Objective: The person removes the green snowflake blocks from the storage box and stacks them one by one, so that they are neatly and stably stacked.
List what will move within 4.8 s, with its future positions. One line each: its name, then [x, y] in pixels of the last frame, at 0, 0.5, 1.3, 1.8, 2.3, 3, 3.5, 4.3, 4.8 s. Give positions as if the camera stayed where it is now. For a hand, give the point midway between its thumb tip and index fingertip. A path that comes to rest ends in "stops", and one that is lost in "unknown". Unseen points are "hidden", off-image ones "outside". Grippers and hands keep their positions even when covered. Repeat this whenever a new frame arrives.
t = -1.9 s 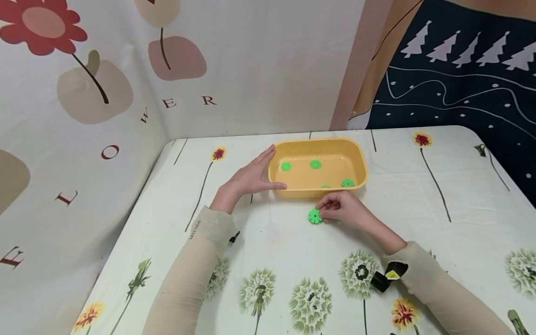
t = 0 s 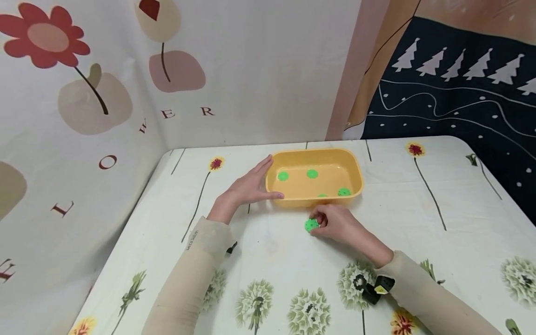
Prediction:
green snowflake block: [344, 192] [344, 192] [344, 192] hidden hidden hidden [318, 192] [319, 187] [317, 210]
right hand: [304, 228] [306, 225] [312, 182] [319, 195] [312, 197] [312, 199] [310, 191] [314, 183] [314, 207]

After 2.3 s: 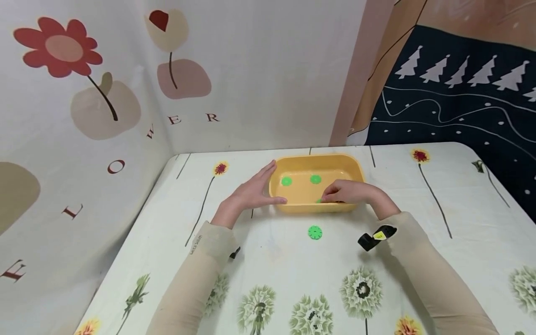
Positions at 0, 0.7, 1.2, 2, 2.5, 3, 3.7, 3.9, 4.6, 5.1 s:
green snowflake block: hidden hidden [321, 197] [322, 192] [320, 215] [315, 229] stops
right hand: [315, 202] [315, 204] [313, 196] [318, 188] [317, 212] [314, 227] stops

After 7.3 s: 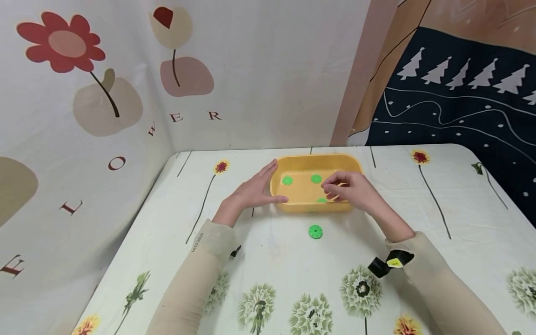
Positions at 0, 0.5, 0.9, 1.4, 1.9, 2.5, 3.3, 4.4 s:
green snowflake block: hidden hidden hidden hidden hidden [313, 198] [314, 195] [315, 226]
right hand: [316, 188] [315, 178] [307, 190] [306, 201] [306, 202] [307, 195] [309, 190] [312, 222]

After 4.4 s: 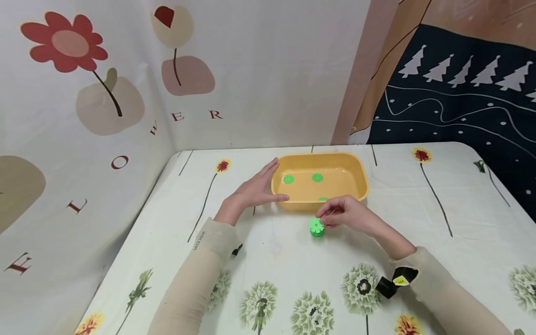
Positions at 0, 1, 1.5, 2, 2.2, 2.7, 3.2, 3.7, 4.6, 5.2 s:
right hand: [313, 221] [314, 224] [313, 225] [309, 230] [309, 232] [309, 233] [309, 233] [309, 232] [314, 227] [318, 200]

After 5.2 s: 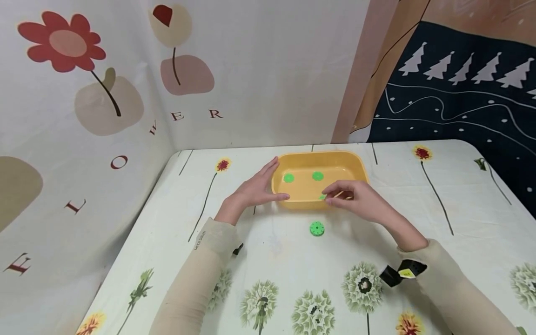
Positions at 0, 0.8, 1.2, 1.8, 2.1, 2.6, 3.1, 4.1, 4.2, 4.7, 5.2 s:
green snowflake block: [323, 197] [323, 197] [322, 197] [319, 197] [318, 197] [320, 193] [320, 190] [317, 228] stops
right hand: [318, 199] [311, 189] [310, 198] [311, 200] [313, 200] [316, 194] [316, 188] [315, 226] stops

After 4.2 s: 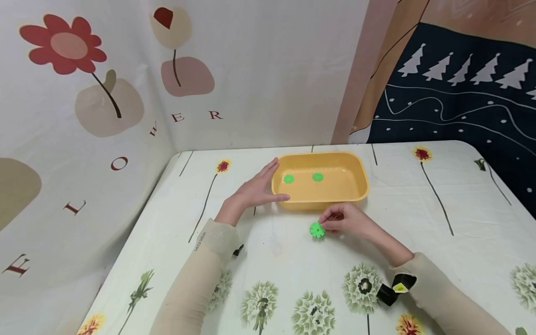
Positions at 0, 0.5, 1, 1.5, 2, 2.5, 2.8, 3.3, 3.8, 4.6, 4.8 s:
right hand: [315, 226] [315, 224] [315, 224] [315, 223] [318, 224] [321, 221] [321, 219] [321, 215] [322, 209] [322, 198] [322, 194]

